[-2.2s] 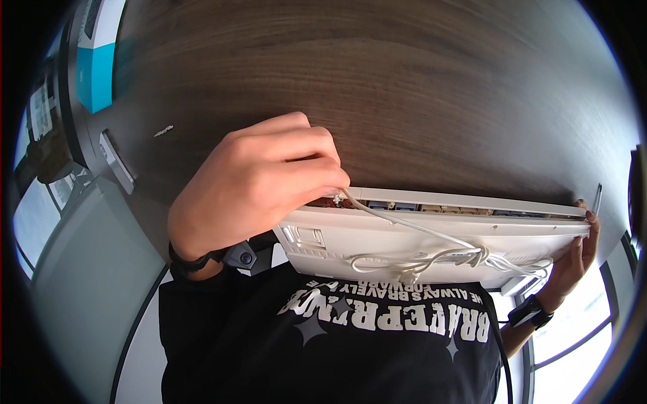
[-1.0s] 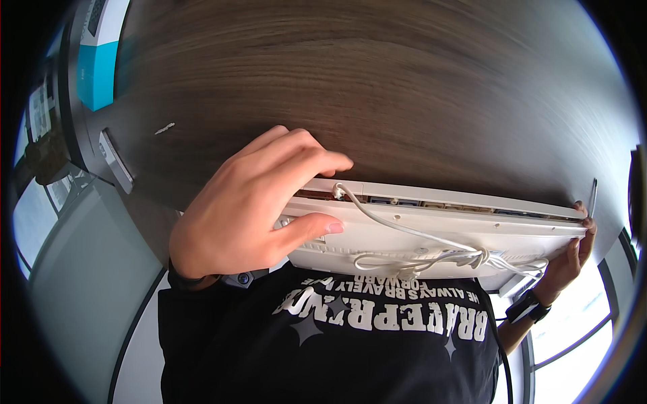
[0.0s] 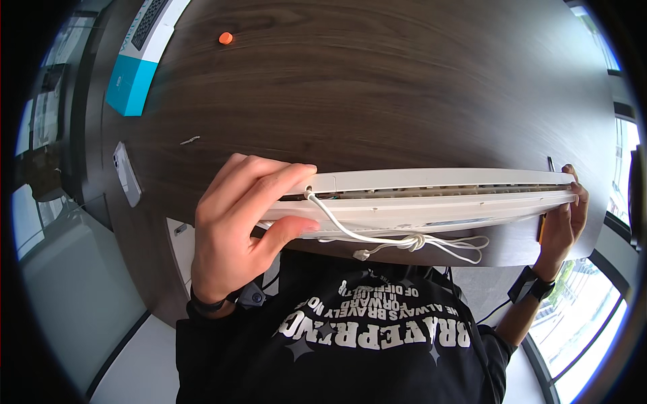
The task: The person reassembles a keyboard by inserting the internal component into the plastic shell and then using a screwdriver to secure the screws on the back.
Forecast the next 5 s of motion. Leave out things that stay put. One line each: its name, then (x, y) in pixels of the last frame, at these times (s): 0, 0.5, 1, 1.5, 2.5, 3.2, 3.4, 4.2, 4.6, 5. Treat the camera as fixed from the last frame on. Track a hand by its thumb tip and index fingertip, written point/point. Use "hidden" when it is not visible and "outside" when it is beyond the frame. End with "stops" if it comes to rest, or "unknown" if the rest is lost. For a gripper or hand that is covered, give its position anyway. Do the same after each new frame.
white wired keyboard with blue and orange keys: (420, 202) (419, 208) (423, 203) (424, 202) (414, 212) (421, 209) (422, 213) (425, 207) (423, 188) (429, 177)
left hand: (304, 220)/(304, 170) (327, 249)/(302, 177) (328, 235)/(320, 169) (315, 232)/(316, 184) (308, 266)/(279, 223) (314, 276)/(287, 261) (314, 280)/(290, 275) (319, 276)/(285, 249) (306, 224)/(268, 193) (290, 193)/(257, 162)
right hand: (565, 203)/(571, 183) (565, 215)/(574, 200) (572, 213)/(581, 192) (572, 213)/(580, 193) (545, 236)/(556, 224) (548, 238)/(560, 228) (548, 239)/(559, 231) (555, 229)/(568, 213) (557, 210)/(567, 191) (556, 199)/(568, 176)

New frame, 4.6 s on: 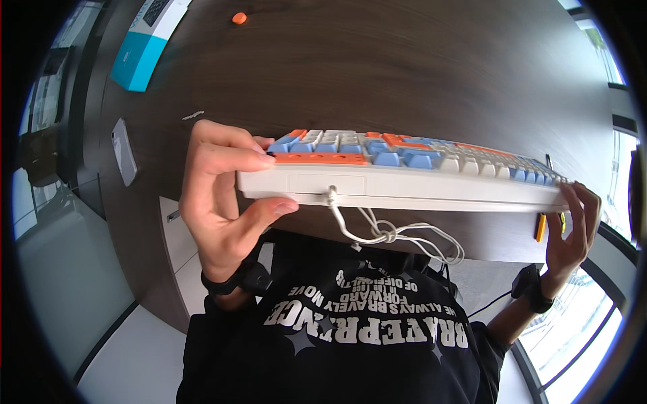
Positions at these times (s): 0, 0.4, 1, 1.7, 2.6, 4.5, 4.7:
white wired keyboard with blue and orange keys: (420, 172) (425, 158) (429, 161) (430, 156) (482, 177) (456, 170) (461, 175)
left hand: (301, 199)/(265, 162) (286, 166)/(256, 130) (323, 181)/(333, 135) (326, 169)/(331, 129) (329, 176)/(315, 126) (343, 181)/(356, 134) (341, 196)/(352, 146)
right hand: (552, 206)/(562, 186) (551, 194)/(563, 171) (553, 193)/(564, 169) (551, 195)/(562, 169) (326, 232)/(344, 227) (518, 207)/(554, 168) (537, 221)/(577, 189)

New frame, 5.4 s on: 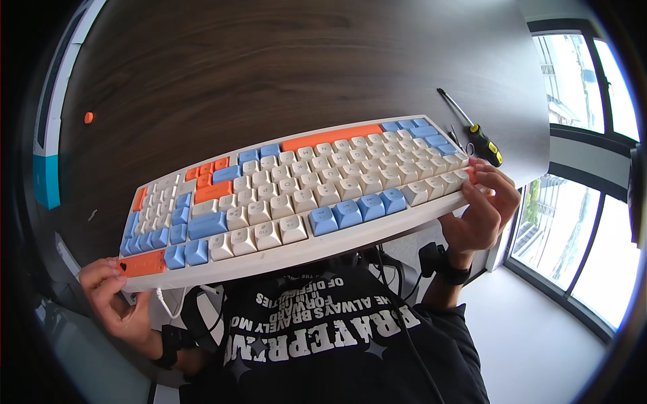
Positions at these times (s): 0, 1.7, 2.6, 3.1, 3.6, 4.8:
white wired keyboard with blue and orange keys: (288, 197) (276, 204) (271, 194) stops
left hand: (149, 283)/(119, 276) (152, 257)/(114, 244) (157, 233)/(129, 219) (166, 247)/(122, 255) (159, 242)/(125, 254) (168, 260)/(147, 246)
right hand: (427, 189)/(464, 184) (450, 188)/(468, 169) (459, 182)/(475, 164) (460, 183)/(477, 164) stops

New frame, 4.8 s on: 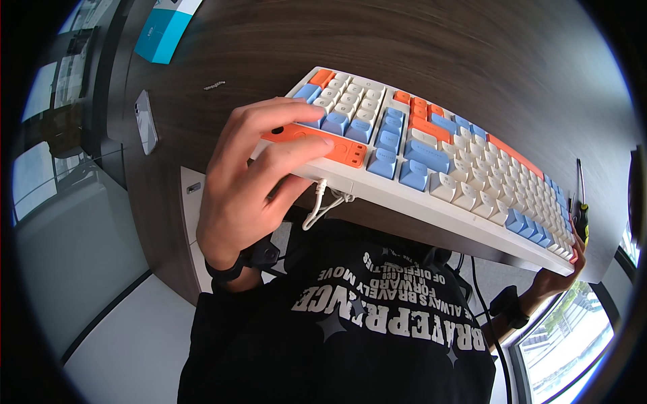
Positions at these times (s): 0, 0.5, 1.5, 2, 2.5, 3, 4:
white wired keyboard with blue and orange keys: (445, 167) (444, 165) (474, 117) (489, 124) (469, 147) (461, 144) (466, 145)
left hand: (311, 171)/(323, 143) (307, 163)/(287, 134) (288, 80)/(267, 38) (300, 82)/(287, 52) (302, 103)/(299, 83) (302, 105)/(300, 91) (321, 114)/(314, 99)
right hand: (556, 250)/(574, 240) (559, 248)/(578, 238) (570, 213)/(592, 201) (570, 203)/(590, 191) (564, 193)/(569, 179) (548, 195)/(558, 175) (553, 204)/(574, 172)

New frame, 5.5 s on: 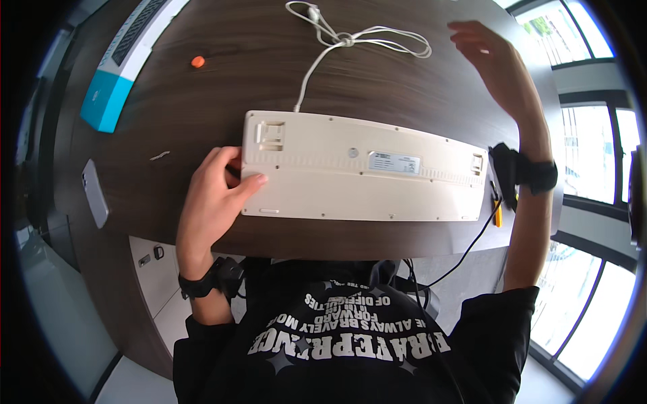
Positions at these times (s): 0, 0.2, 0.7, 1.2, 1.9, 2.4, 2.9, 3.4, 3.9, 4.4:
black and yellow screwdriver: (504, 181) (504, 181) (504, 181) (504, 181) (504, 181) (504, 181) (504, 181) (522, 183) (526, 180) (488, 174)
left hand: (260, 177)/(245, 158) (250, 180)/(240, 161) (242, 179)/(237, 163) (233, 176)/(229, 152) (242, 174)/(237, 152) (252, 176)/(239, 155) (162, 168)/(155, 148) (164, 158)/(161, 149) (164, 155)/(160, 152) (221, 172)/(214, 167)
right hand: (462, 43)/(454, 29) (491, 135)/(486, 117) (467, 206)/(479, 186) (463, 200)/(471, 183) (487, 189)/(493, 174) (518, 193)/(522, 180) (516, 197)/(517, 185) (526, 200)/(532, 190) (530, 199)/(535, 188) (493, 192)/(501, 175)

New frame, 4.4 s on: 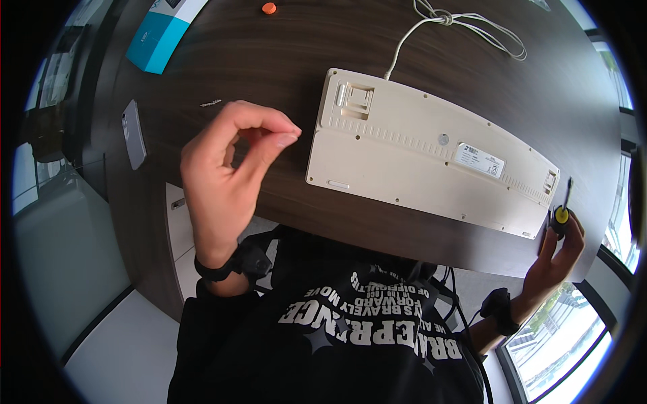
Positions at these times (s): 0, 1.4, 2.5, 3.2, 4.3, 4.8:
white wired keyboard with blue and orange keys: (460, 162) (460, 162) (454, 161) (457, 175) stops
black and yellow screwdriver: (562, 214) (479, 229) (475, 205) (492, 173) (450, 97) (392, 75)
small silver screw: (299, 134) (364, 198) (384, 160) (404, 106) (380, 86) (352, 103)
left hand: (287, 134)/(281, 126) (357, 196)/(353, 191) (345, 108)/(321, 81) (342, 138)/(324, 100) (345, 148)/(336, 107) (346, 148)/(339, 106)
right hand: (553, 229)/(566, 215) (491, 235)/(510, 225) (482, 223)/(497, 204) (525, 211)/(525, 178) (538, 153)/(523, 108) (553, 161)/(556, 94)

